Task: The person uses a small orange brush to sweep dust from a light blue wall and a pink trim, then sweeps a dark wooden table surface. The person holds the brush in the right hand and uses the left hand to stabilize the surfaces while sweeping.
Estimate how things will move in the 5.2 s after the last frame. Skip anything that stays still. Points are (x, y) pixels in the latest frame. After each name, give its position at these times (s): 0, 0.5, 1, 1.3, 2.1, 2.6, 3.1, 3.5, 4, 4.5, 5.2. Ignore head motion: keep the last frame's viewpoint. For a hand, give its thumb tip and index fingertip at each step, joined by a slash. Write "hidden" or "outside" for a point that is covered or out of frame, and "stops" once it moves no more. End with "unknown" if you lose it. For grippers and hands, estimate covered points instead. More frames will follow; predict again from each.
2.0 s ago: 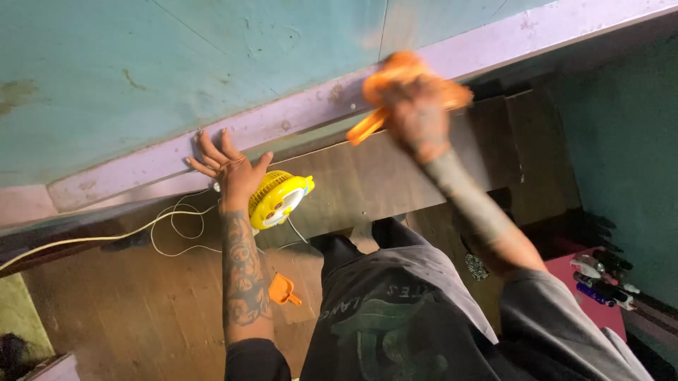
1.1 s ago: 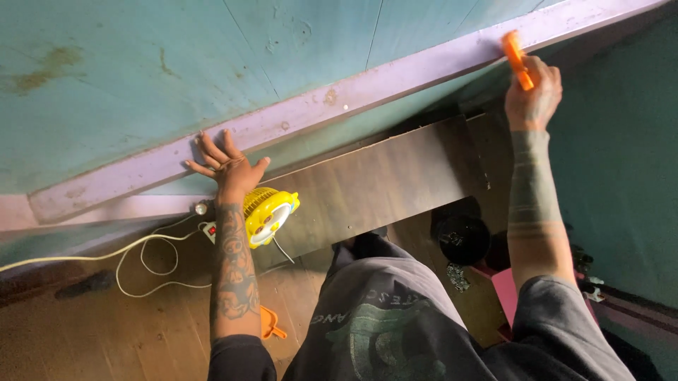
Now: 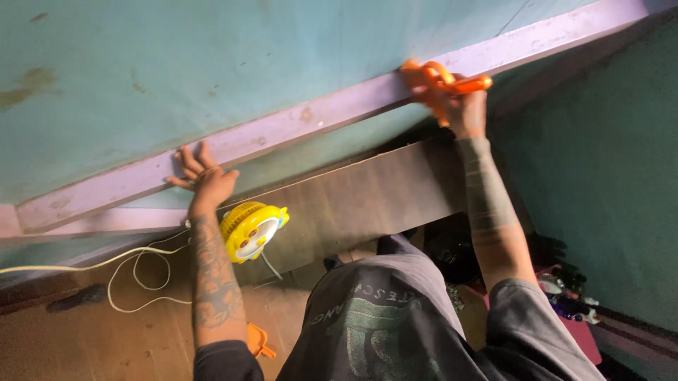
small orange hand brush: (440, 81) (596, 24) (553, 39) (636, 8) outside (600, 28) outside (607, 35) outside (592, 35) (618, 9)
left hand: (237, 171)/(199, 142) (346, 129)/(323, 102) (388, 121)/(365, 91) (388, 119)/(363, 92) (529, 57)/(545, 32) (533, 55)/(544, 32) (536, 54)/(545, 33) (530, 53)/(542, 30) (529, 54)/(539, 33) (528, 55)/(536, 33) (521, 55)/(524, 44)
right hand: (425, 89)/(431, 78) (599, 32)/(602, 28) (562, 55)/(555, 42) (632, 16)/(637, 13) outside (584, 52)/(594, 31) outside (586, 40)/(594, 34) outside (585, 51)/(587, 45) (611, 28)/(618, 20)

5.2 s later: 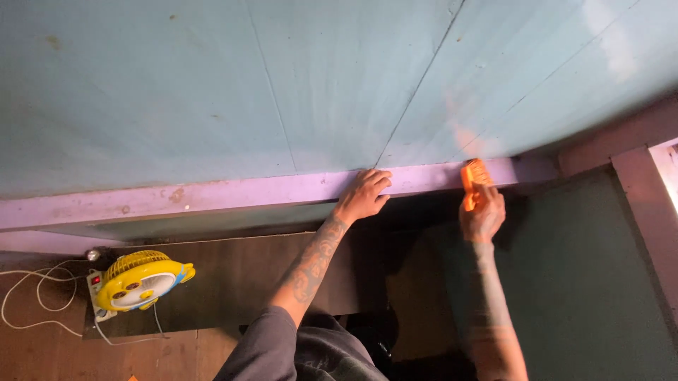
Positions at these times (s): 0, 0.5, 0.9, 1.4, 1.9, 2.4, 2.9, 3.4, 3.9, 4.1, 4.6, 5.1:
small orange hand brush: (475, 180) (471, 180) (509, 169) (452, 185) (520, 177) (537, 168) (456, 190) (521, 178) (372, 203) (362, 204) (394, 189) (335, 193)
left hand: (388, 196)/(389, 188) (360, 197)/(366, 189) (363, 195)/(367, 186) (369, 196)/(370, 185) (405, 197)/(415, 183) (404, 196)/(414, 183) (404, 198)/(412, 185) (343, 195)/(348, 194) (318, 205)/(320, 191) (312, 204)/(314, 189) (283, 202)/(282, 194) (226, 209)/(227, 199)
right hand: (470, 194)/(473, 189) (471, 190)/(475, 184) (512, 177)/(515, 173) (450, 198)/(452, 196) (525, 187)/(524, 178) (535, 183)/(536, 178) (446, 197)/(447, 192) (522, 195)/(515, 191) (361, 219)/(363, 202) (364, 215)/(365, 213) (392, 205)/(389, 193) (342, 210)/(339, 196)

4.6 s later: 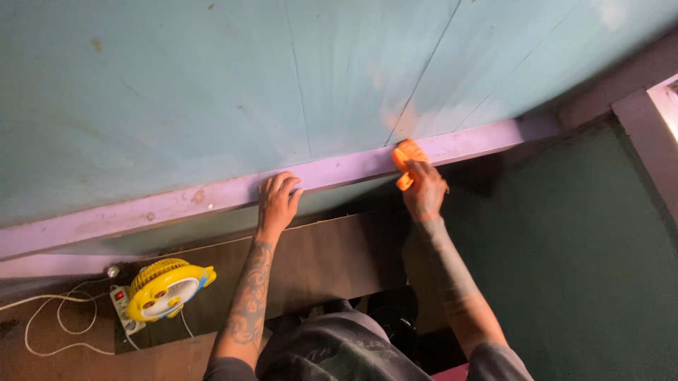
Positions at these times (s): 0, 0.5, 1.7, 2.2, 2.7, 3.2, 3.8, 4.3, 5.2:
small orange hand brush: (409, 162) (352, 173) (253, 199) (122, 231) (295, 176) (200, 213) (218, 196) (46, 252) outside
left hand: (302, 190)/(299, 182) (248, 203)/(248, 193) (130, 234)/(119, 218) (121, 235)/(110, 222) (122, 234)/(113, 220) (126, 232)/(119, 214) (60, 245)/(64, 237) (13, 256)/(21, 250) outside
right hand: (409, 178)/(405, 166) (362, 189)/(357, 176) (258, 215)/(248, 212) (137, 241)/(122, 234) (293, 178)/(296, 174) (200, 222)/(184, 215) (232, 206)/(219, 201) (47, 264)/(32, 264) outside

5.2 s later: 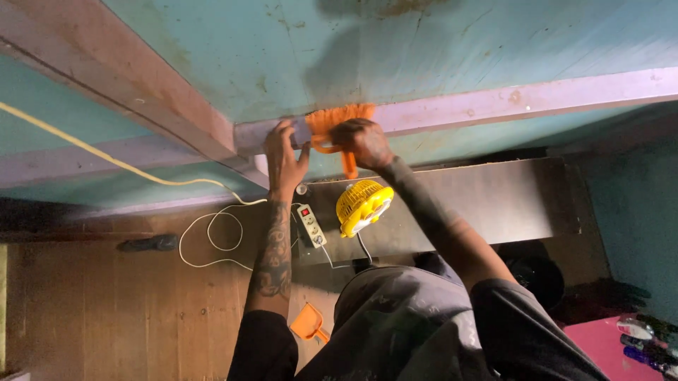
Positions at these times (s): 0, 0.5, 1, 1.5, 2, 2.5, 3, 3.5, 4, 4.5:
small orange hand brush: (338, 129) (412, 116) (255, 130) (251, 130) (301, 132) (356, 120) (272, 131) (266, 135) (322, 115) (408, 113)
left hand: (308, 142)/(295, 130) (278, 145)/(272, 139) (253, 152)/(247, 144) (241, 170)/(224, 148) (253, 169)/(225, 147) (275, 160)/(230, 148) (270, 173)/(242, 147) (268, 170)/(246, 144) (284, 154)/(273, 133) (292, 145)/(284, 139)
right hand: (335, 147)/(330, 143) (411, 126)/(410, 120) (260, 135)/(254, 139) (249, 138)/(256, 154) (305, 145)/(298, 150) (370, 132)/(358, 123) (272, 142)/(266, 144) (257, 151)/(255, 153) (308, 115)/(318, 118) (417, 123)/(407, 121)

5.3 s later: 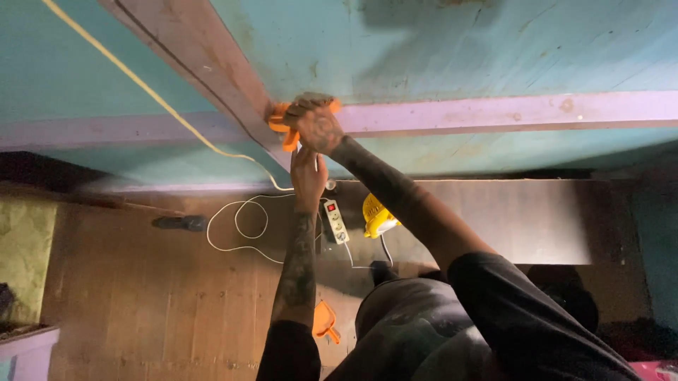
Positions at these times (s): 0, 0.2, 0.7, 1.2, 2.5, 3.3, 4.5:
small orange hand brush: (291, 120) (303, 131) (349, 132) (309, 134) (300, 101) (284, 85) (309, 125)
left hand: (316, 152)/(319, 138) (297, 165)/(291, 152) (288, 159)/(270, 138) (283, 161)/(264, 130) (282, 155)/(266, 125) (284, 156)/(269, 127) (287, 154)/(272, 132)
right hand: (294, 133)/(288, 128) (296, 146)/(301, 146) (356, 141)/(354, 146) (312, 152)/(308, 139) (297, 99)/(298, 100) (287, 94)/(289, 62) (303, 139)/(300, 138)

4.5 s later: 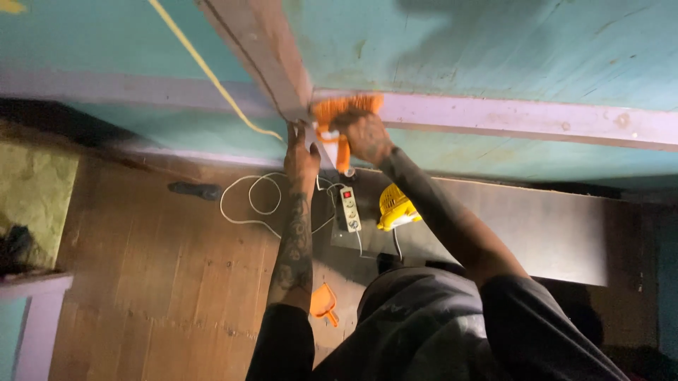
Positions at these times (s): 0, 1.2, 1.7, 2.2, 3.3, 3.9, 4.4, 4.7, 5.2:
small orange hand brush: (342, 120) (430, 154) (666, 154) outside outside (622, 138) outside outside outside
left hand: (315, 146)/(301, 121) (353, 144)/(353, 118) (472, 132)/(483, 121) (551, 109)/(548, 106) (549, 122)/(552, 120) (547, 124)/(548, 121) (667, 113)/(675, 113) (661, 111)/(669, 115) (665, 112)/(671, 117)
right hand: (335, 133)/(331, 131) (439, 192)/(425, 155) (644, 151)/(650, 145) outside outside (623, 153)/(618, 152) outside outside outside

